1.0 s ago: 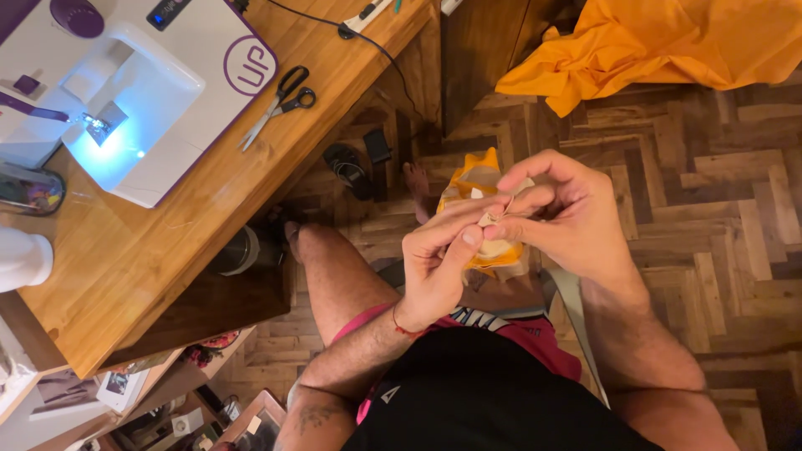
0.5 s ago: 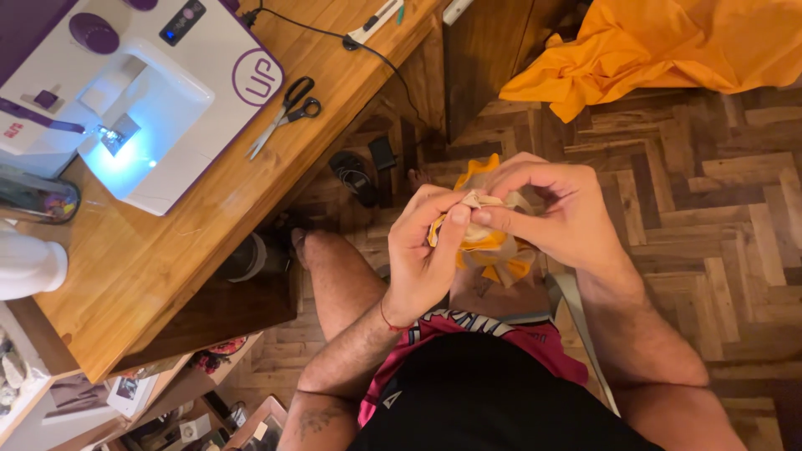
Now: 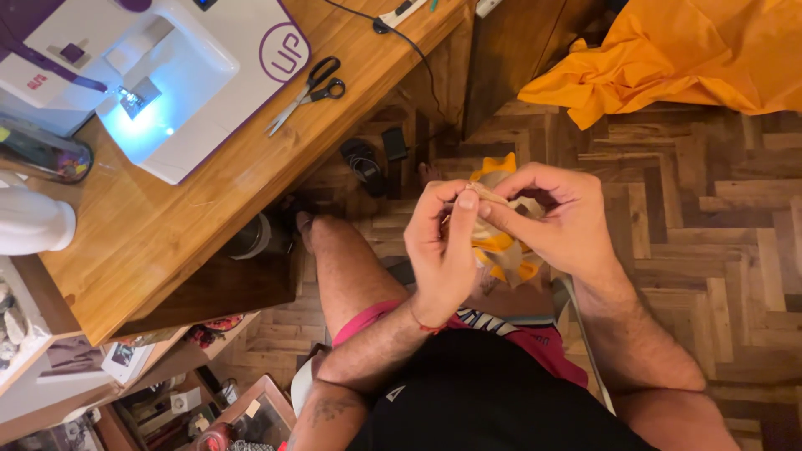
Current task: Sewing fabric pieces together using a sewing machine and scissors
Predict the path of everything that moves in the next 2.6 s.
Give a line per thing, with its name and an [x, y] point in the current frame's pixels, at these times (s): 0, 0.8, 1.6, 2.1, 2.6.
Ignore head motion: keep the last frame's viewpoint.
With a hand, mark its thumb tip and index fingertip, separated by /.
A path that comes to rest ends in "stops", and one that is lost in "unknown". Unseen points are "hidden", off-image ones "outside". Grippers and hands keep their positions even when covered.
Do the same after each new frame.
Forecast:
beige and orange patterned fabric piece: [497, 234] [478, 242] [174, 154] [46, 111] outside
left hand: [465, 193]/[479, 192] [446, 202]/[439, 194] unknown
right hand: [478, 209]/[491, 201] [459, 220]/[466, 218] [201, 77]/[200, 57] unknown

